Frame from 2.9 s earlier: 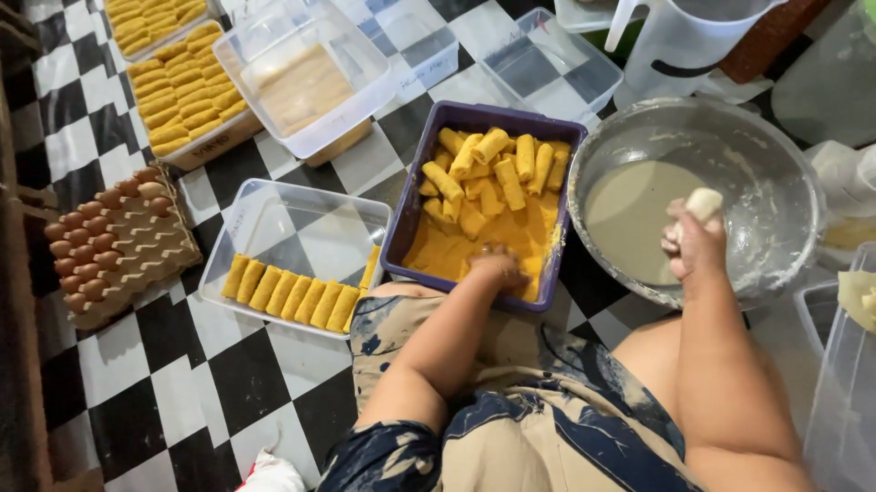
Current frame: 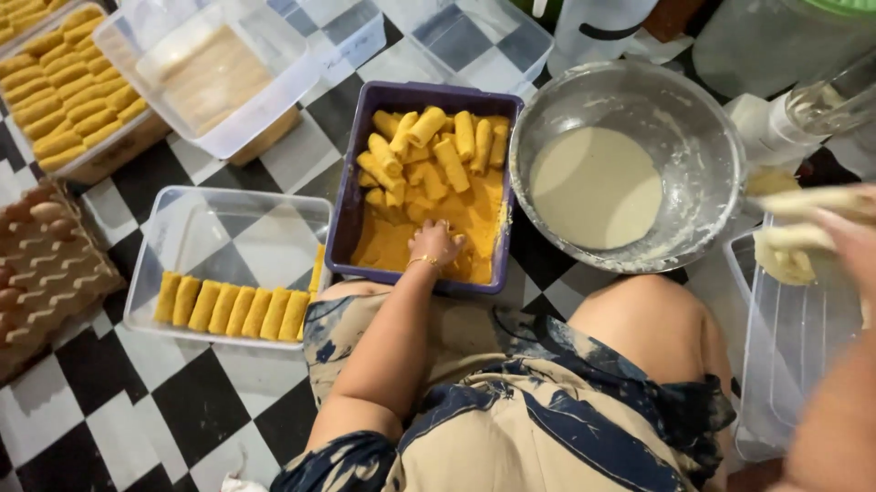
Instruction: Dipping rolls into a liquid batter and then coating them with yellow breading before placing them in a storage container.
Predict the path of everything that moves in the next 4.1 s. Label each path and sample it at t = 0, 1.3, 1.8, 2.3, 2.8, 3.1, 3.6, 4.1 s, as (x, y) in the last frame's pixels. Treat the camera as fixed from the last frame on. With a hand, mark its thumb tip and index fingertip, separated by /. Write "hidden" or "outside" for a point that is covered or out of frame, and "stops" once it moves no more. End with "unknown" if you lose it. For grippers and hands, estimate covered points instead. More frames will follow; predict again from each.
bunch of pale pastry rolls: (808, 219) (614, 202) stops
bunch of pale pastry rolls: hidden outside outside (636, 153) (646, 166) stops
pastry roll: hidden (848, 251) (848, 251) (848, 251) (852, 254) (841, 256) outside (819, 201)
right hand: (822, 234)/(805, 213) (867, 305)/outside outside (619, 187)/(626, 142) (858, 280)/outside (851, 266)/outside outside (825, 234)/(861, 216)

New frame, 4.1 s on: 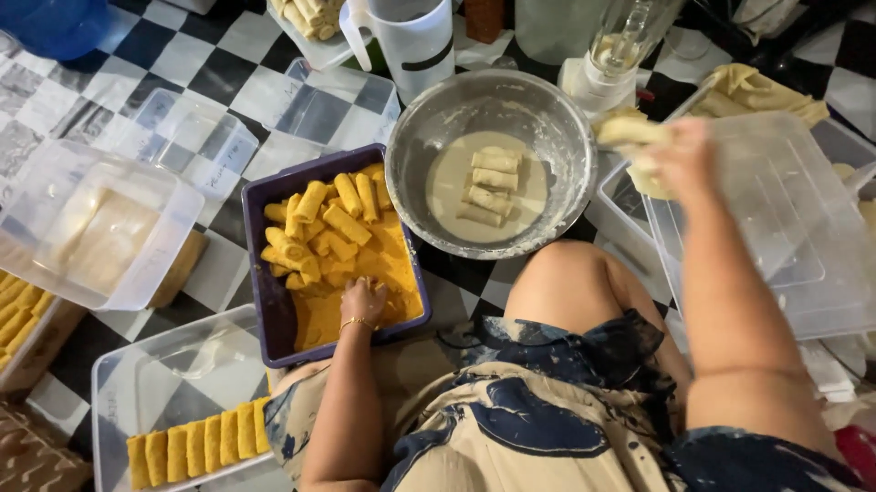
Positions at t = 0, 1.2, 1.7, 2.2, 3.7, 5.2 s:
clear plastic lid: (766, 225) (783, 199) outside hidden hidden hidden
pastry roll: (632, 131) (509, 213) (509, 213) (509, 213) (455, 202) (399, 280)
left hand: (383, 288)/(374, 283) (353, 277)/(348, 276) (359, 282)/(356, 285) (381, 288)/(367, 287) (401, 309)/(388, 290) (404, 293)/(388, 284)
right hand: (655, 153)/(671, 129) (824, 272)/(833, 278) outside (805, 265)/(816, 253) (442, 206)/(453, 190) (471, 191)/(471, 190)

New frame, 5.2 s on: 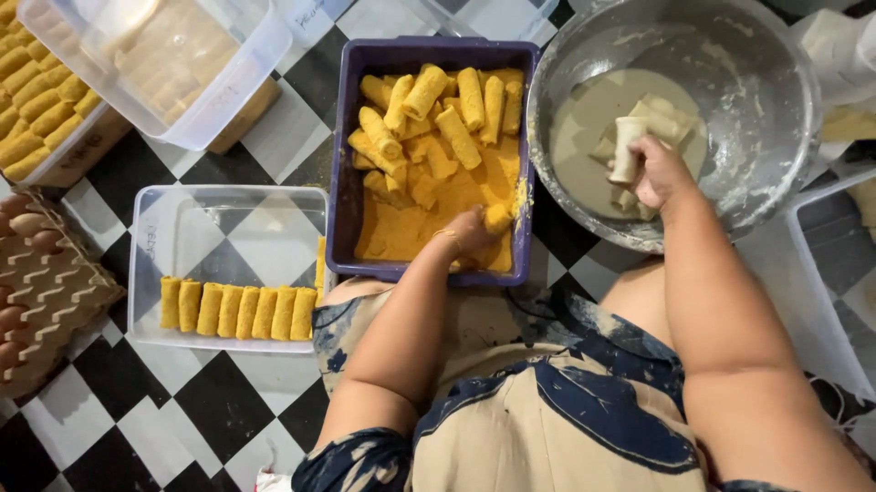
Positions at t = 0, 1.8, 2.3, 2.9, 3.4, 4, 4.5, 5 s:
pastry roll: (497, 217) (492, 62) stops
pastry roll: (627, 148) (497, 224) (483, 223) (442, 205) (403, 222) stops
pastry roll: hidden (646, 193) (689, 139) (727, 132) (592, 160) (486, 206) (496, 222) (459, 201)
pastry roll: hidden hidden (681, 194) (681, 194) (681, 194) (681, 194) (678, 179) (771, 148)
left hand: (504, 240)/(485, 219) (495, 255)/(480, 227) (486, 179)/(481, 181) (452, 228)/(441, 214) (495, 237)/(481, 221) (493, 222)/(477, 201) (500, 186)/(491, 195) (463, 224)/(448, 210)
right hand: (630, 140)/(628, 137) (643, 185)/(675, 162) (688, 120)/(681, 122) (732, 109)/(722, 115) (594, 197)/(597, 150) (697, 164)/(716, 168) (664, 184)/(687, 170) (759, 117)/(763, 123)

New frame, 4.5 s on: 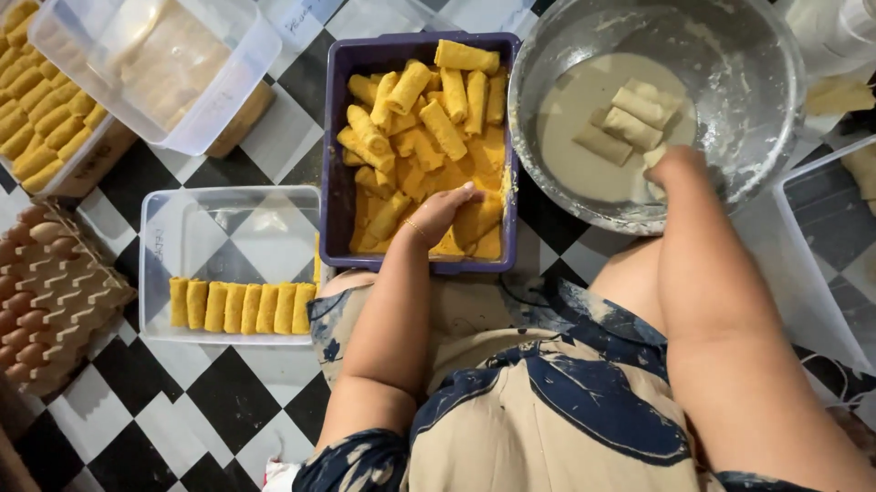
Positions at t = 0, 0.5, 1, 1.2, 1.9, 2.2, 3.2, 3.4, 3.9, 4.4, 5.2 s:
pastry roll: (479, 219) (441, 199) (380, 201) stops
pastry roll: (656, 171) (741, 136) (531, 187) (477, 226) (479, 207) (480, 196) (459, 75) stops
pastry roll: (602, 145) (602, 145) (602, 145) (601, 143) (596, 137) (618, 130) (490, 224) (487, 218) (482, 211) (487, 199) (447, 111)
pastry roll: hidden hidden hidden hidden hidden hidden hidden hidden (600, 145) (615, 122) (477, 224)
left hand: (476, 181)/(471, 191) (442, 221)/(427, 207) (469, 232)/(460, 234) (486, 212)/(468, 210) (470, 168)/(477, 178) (482, 222)/(469, 204) (459, 177)/(458, 210) (489, 228)/(474, 221) (477, 170)/(474, 179) (492, 225)/(486, 191) (457, 177)/(460, 209)
right hand: (648, 176)/(672, 162) (737, 106)/(742, 111) (541, 195)/(535, 164) (564, 145)/(557, 139) (601, 138)/(610, 137) (627, 106)/(636, 102) (504, 213)/(493, 200) (576, 138)/(573, 123) (611, 147)/(617, 144) (614, 114)/(616, 117) (495, 205)/(484, 199)

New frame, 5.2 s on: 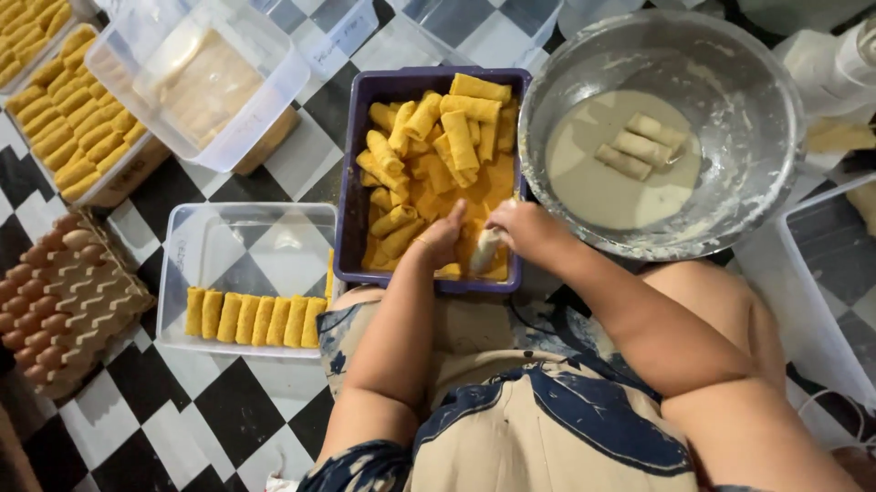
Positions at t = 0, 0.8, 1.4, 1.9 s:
pastry roll: (485, 249) (477, 235) (484, 231) (472, 240)
left hand: (467, 203)/(468, 234) (470, 204)/(474, 215) (486, 230)/(461, 233) (475, 209)/(481, 211)
right hand: (503, 231)/(492, 225) (622, 174)/(635, 155) (612, 157)/(613, 150) (639, 145)/(633, 136)

